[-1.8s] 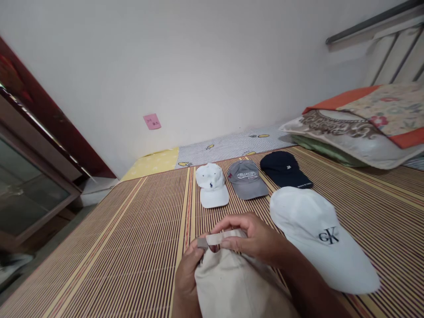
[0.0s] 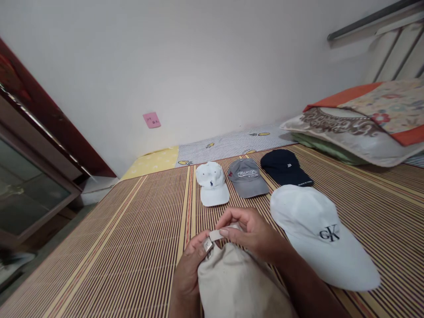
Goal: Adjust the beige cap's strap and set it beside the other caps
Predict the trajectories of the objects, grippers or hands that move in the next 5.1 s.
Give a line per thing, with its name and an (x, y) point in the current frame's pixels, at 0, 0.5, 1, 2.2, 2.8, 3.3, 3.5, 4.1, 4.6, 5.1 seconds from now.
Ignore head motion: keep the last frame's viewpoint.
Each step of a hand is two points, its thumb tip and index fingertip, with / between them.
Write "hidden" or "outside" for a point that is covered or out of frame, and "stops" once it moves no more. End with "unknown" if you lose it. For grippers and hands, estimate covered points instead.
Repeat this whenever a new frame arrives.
left hand: (210, 242)/(214, 244) (213, 241)/(217, 249) (203, 241)/(212, 235) unknown
right hand: (220, 233)/(219, 233) (222, 238)/(222, 239) (220, 239)/(219, 240) (222, 231)/(217, 225) (219, 237)/(215, 227) (219, 235)/(216, 225) (220, 236)/(216, 226) (219, 226)/(218, 226) (230, 232)/(231, 236) (227, 228)/(225, 229)

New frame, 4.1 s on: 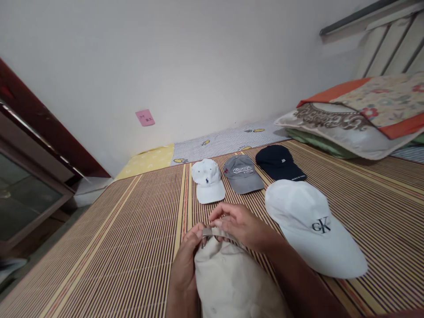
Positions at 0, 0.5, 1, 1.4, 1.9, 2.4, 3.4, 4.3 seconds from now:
left hand: (204, 230)/(202, 241) (200, 229)/(198, 241) (203, 232)/(201, 237) (194, 234)/(194, 230) (200, 231)/(196, 236) (198, 233)/(194, 234) (197, 234)/(195, 226) (196, 232)/(195, 227)
right hand: (213, 223)/(212, 223) (224, 229)/(226, 232) (221, 224)/(219, 226) (221, 238)/(221, 250) (229, 218)/(220, 217) (231, 233)/(210, 219) (250, 245)/(219, 213) (226, 225)/(215, 222)

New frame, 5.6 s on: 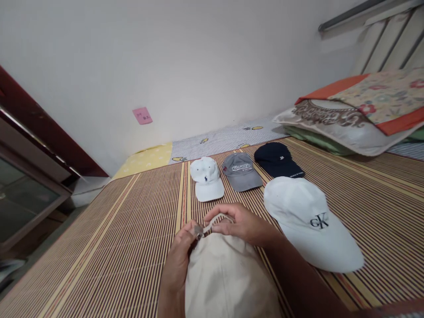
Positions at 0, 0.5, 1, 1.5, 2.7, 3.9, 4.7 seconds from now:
left hand: (201, 226)/(199, 236) (202, 225)/(198, 235) (206, 225)/(203, 236) (209, 225)/(205, 239) (200, 224)/(200, 232) (198, 223)/(207, 221) (198, 227)/(197, 225)
right hand: (211, 230)/(206, 223) (216, 227)/(210, 219) (208, 232)/(206, 227) (206, 239)/(210, 233) (208, 236)/(208, 229) (215, 224)/(211, 227) (215, 225)/(207, 230)

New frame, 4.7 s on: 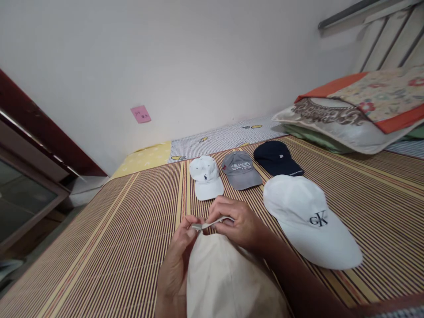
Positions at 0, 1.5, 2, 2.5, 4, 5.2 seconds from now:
beige baseball cap: (233, 278) (233, 278) (235, 276) (233, 275) (234, 268) (234, 265)
left hand: (197, 226)/(197, 224) (202, 223)/(204, 219) (198, 225)/(205, 214) (195, 227)/(202, 210) (193, 225)/(201, 208) (198, 224)/(195, 224)
right hand: (214, 223)/(207, 228) (211, 223)/(205, 229) (209, 228)/(205, 218) (237, 235)/(223, 228) (229, 206)/(224, 205) (229, 201)/(224, 199)

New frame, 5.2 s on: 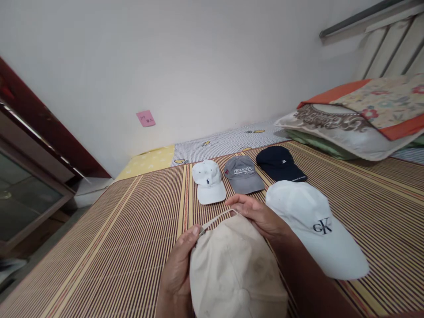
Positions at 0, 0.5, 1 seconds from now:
left hand: (202, 228)/(199, 228) (207, 238)/(208, 237) (211, 248)/(207, 237)

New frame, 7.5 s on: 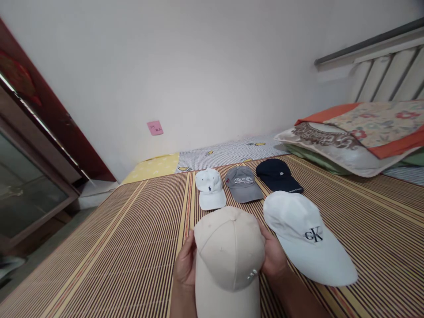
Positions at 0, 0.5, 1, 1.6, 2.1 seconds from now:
left hand: (195, 231)/(203, 226) (201, 228)/(212, 217) (196, 227)/(210, 218) (204, 232)/(212, 221) (204, 233)/(208, 222)

